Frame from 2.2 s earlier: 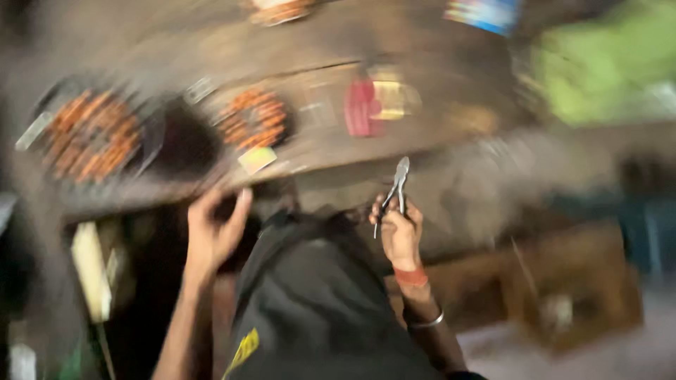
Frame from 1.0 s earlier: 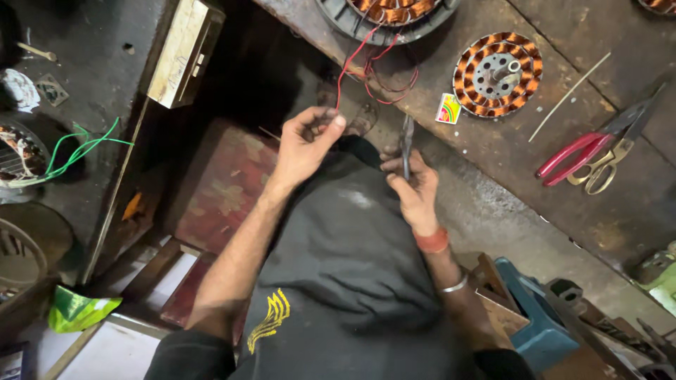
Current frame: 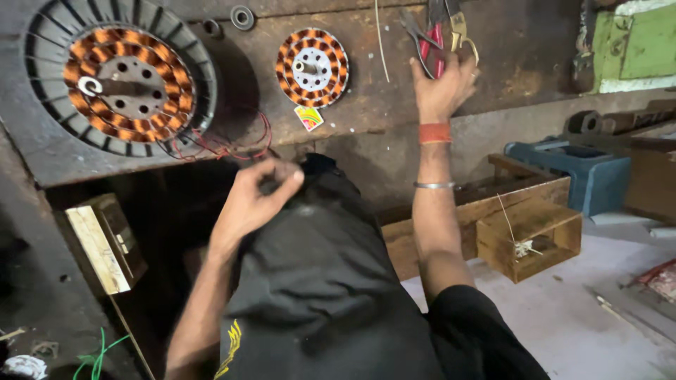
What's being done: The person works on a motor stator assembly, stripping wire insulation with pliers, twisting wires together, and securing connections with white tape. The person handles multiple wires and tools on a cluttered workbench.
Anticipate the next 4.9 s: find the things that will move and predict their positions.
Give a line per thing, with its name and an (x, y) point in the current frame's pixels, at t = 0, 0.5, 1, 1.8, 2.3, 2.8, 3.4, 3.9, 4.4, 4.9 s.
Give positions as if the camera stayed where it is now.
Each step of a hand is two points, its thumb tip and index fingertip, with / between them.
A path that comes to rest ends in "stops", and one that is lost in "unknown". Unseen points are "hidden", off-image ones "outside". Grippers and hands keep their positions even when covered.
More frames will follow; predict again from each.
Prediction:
dark metal cutting pliers: (419, 40) (400, 38) (400, 38) (400, 38) (400, 38) (400, 38) (400, 38) (400, 38) (413, 52) (335, 162)
large copper-wound stator on grey ribbed base: (129, 87) (129, 87) (142, 96) (142, 96) (148, 99) (164, 103) (143, 96) (153, 105) stops
long thin white insulation sleeve: (380, 40) (381, 7) (242, 127) (193, 126) (177, 122) (183, 120) (184, 123) (284, 168) (345, 79) (334, 90)
left hand: (300, 180)/(299, 175) outside/(5, 96) (40, 104)/(84, 109) (157, 129)/(159, 95) (155, 128)/(160, 104) (158, 131)/(163, 104) (117, 127)/(92, 65) (260, 196)/(272, 169) (306, 141)/(307, 139) (304, 137)/(299, 129)
right hand: (415, 61)/(441, 53) (391, 37)/(400, 36) (284, 136)/(278, 123) (212, 128)/(211, 115) (194, 126)/(185, 115) (194, 125)/(193, 113) (200, 131)/(201, 121) (288, 181)/(292, 182) (413, 66)/(418, 42) (350, 190)/(326, 165)

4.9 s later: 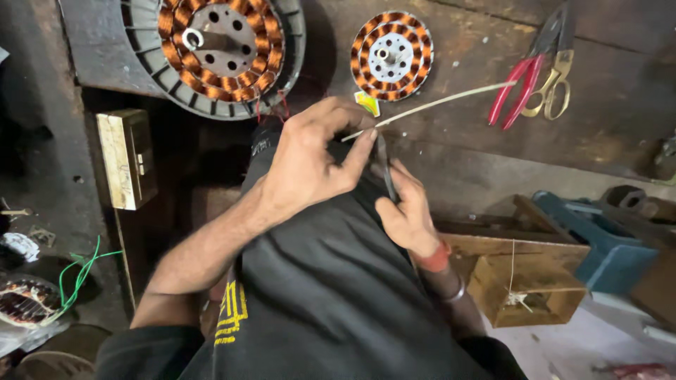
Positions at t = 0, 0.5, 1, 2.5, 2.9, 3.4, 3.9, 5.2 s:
dark metal cutting pliers: (384, 167) (371, 161) (365, 154) (373, 140) (344, 157) (340, 148) (355, 124) (355, 160)
long thin white insulation sleeve: (431, 104) (377, 110) (373, 113) (336, 173) (314, 202) (299, 172) (292, 149) (342, 113)
short white sleeve piece: hidden hidden hidden (296, 145) (294, 161) (288, 165) (278, 144) (279, 118)
left hand: (369, 136)/(368, 127) (329, 133)/(330, 119) (317, 133)/(321, 118) (296, 149)/(306, 117) (291, 165)/(295, 135) (282, 156)/(282, 137) (286, 158)/(281, 123) (299, 121)/(310, 116)
right hand: (387, 199)/(373, 165) (361, 196)/(349, 160) (354, 189)/(337, 164) (328, 176)/(330, 171) (308, 188)/(310, 184) (308, 176)/(306, 165) (307, 166)/(312, 160) (340, 196)/(320, 151)

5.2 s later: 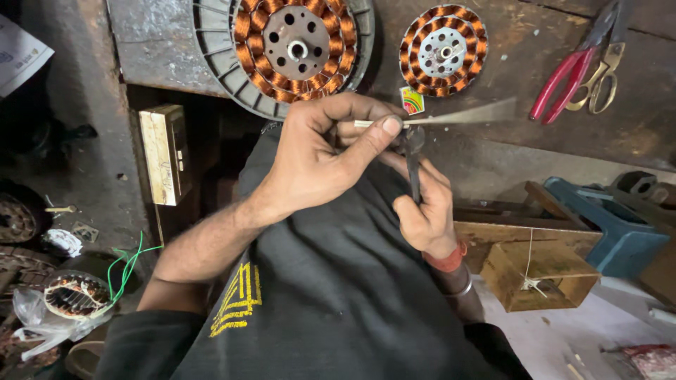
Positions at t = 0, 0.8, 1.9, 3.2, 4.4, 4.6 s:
dark metal cutting pliers: (413, 158) (414, 155) (463, 131) (375, 77) (408, 87) (412, 112)
long thin white insulation sleeve: (435, 119) (435, 123) (409, 146) (323, 70) (347, 101) (380, 111)
short white sleeve piece: (368, 123) (374, 129) (330, 152) hidden hidden hidden
left hand: (389, 127)/(398, 122) (396, 133)/(394, 131) (343, 157)/(338, 160) (298, 68)/(307, 38) (305, 120)/(299, 87) (343, 157)/(360, 129)
right hand: (405, 196)/(388, 152) (402, 184)/(384, 179) (406, 164)/(407, 155) (335, 90)/(341, 73) (368, 117)/(372, 110) (377, 144)/(383, 139)

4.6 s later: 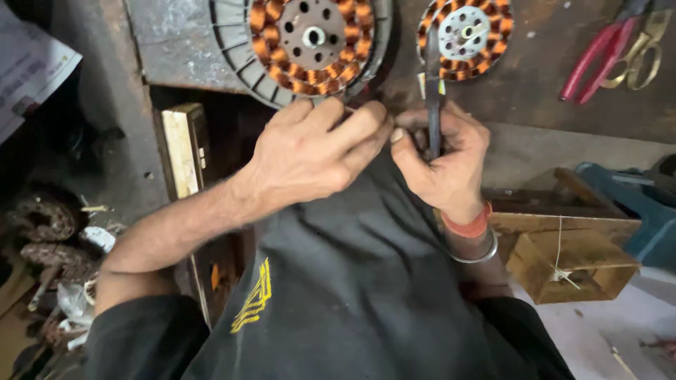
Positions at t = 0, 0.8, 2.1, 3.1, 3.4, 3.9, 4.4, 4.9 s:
dark metal cutting pliers: (432, 95) (504, 163) (541, 85) stops
long thin white insulation sleeve: (398, 96) (524, 127) (429, 169) (441, 137) (433, 146) (418, 162) (410, 159) (404, 156)
short white sleeve piece: hidden hidden hidden (282, 146) (300, 155) (318, 161) (323, 187) (314, 194)
short white sleeve piece: hidden (485, 121) (389, 169) (258, 161) (270, 161) (298, 175) (308, 205) (301, 213)
left hand: (362, 145)/(379, 114) (523, 132)/(522, 122) (420, 149)/(417, 141) (288, 153)/(296, 140) (297, 150)/(301, 144) (313, 156)/(315, 158) (317, 183)/(318, 186) (308, 190)/(308, 195)
right hand: (397, 130)/(402, 124) (508, 199)/(499, 153) (415, 167)/(410, 157) (416, 125)/(411, 125) (343, 121)/(350, 109) (388, 176)/(383, 173) (391, 170)/(375, 164) (376, 164)/(364, 160)

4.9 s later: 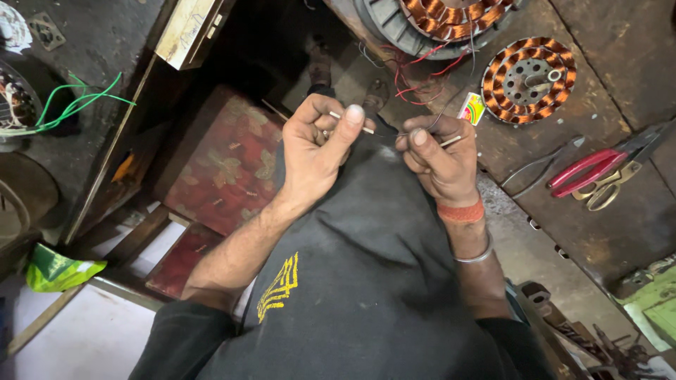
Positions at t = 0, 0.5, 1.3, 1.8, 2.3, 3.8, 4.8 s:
long thin white insulation sleeve: (450, 141) (450, 134) (431, 131) (435, 115) (450, 101) hidden hidden
short white sleeve piece: (352, 122) (354, 117) (365, 106) (380, 95) (404, 85) (461, 24) hidden
short white sleeve piece: (325, 133) (324, 124) (325, 127) (345, 120) hidden hidden (366, 107)
thin black lead wire: (439, 116) (439, 114) (427, 111) (423, 99) (429, 82) (480, 122) (505, 124)
left hand: (351, 114)/(343, 120) (363, 117)/(352, 116) (367, 116)/(362, 95) (385, 106)/(381, 87) (411, 98)/(401, 74) (466, 185)/(499, 169) (414, 169)/(422, 59)
right hand: (420, 134)/(408, 124) (424, 126)/(410, 115) (401, 121)/(394, 111) (415, 100)/(408, 117) (436, 93)/(415, 91) (463, 45)/(476, 32) (466, 58)/(491, 46)

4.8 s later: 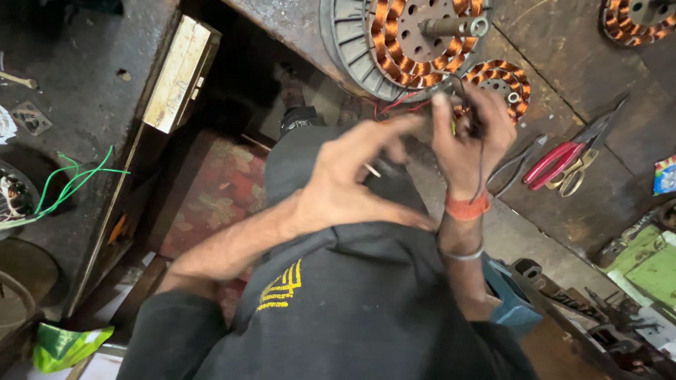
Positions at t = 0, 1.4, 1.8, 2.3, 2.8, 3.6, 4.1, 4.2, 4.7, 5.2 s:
large copper-wound stator on grey ribbed base: (425, 28) (425, 28) (421, 33) (417, 35) (425, 48) stops
long thin white insulation sleeve: hidden hidden (494, 50) (484, 59) (473, 124) (414, 148) (389, 170) (394, 170) (407, 161) (402, 160)
short white sleeve piece: (372, 170) hidden hidden hidden (340, 123) (349, 131) (327, 151) (333, 153) (347, 193) (345, 188)
thin red lead wire: (397, 103) (397, 103) (397, 103) (397, 103) (397, 103) (399, 106) (386, 116) stops
thin black lead wire: (481, 142) (536, 29) stops
thin black lead wire: hidden hidden hidden hidden hidden hidden (404, 117) (403, 123) (397, 155) (407, 145)
left hand: (421, 216)/(414, 128) (429, 106)/(422, 78) (437, 62)/(424, 50) (436, 58)/(425, 50) (335, 90)/(350, 70) (381, 131)/(379, 118) (340, 157)/(343, 119) (334, 161)/(343, 130) (345, 198)/(349, 158) (345, 194)/(348, 154)
right hand: (441, 99)/(460, 88) (468, 71)/(472, 62) (455, 28)/(460, 23) (448, 29)/(460, 31) (446, 103)/(452, 100) (396, 127)/(403, 114) (367, 176)/(363, 167) (372, 179)/(367, 170) (386, 162)/(384, 149) (377, 162)/(379, 149)

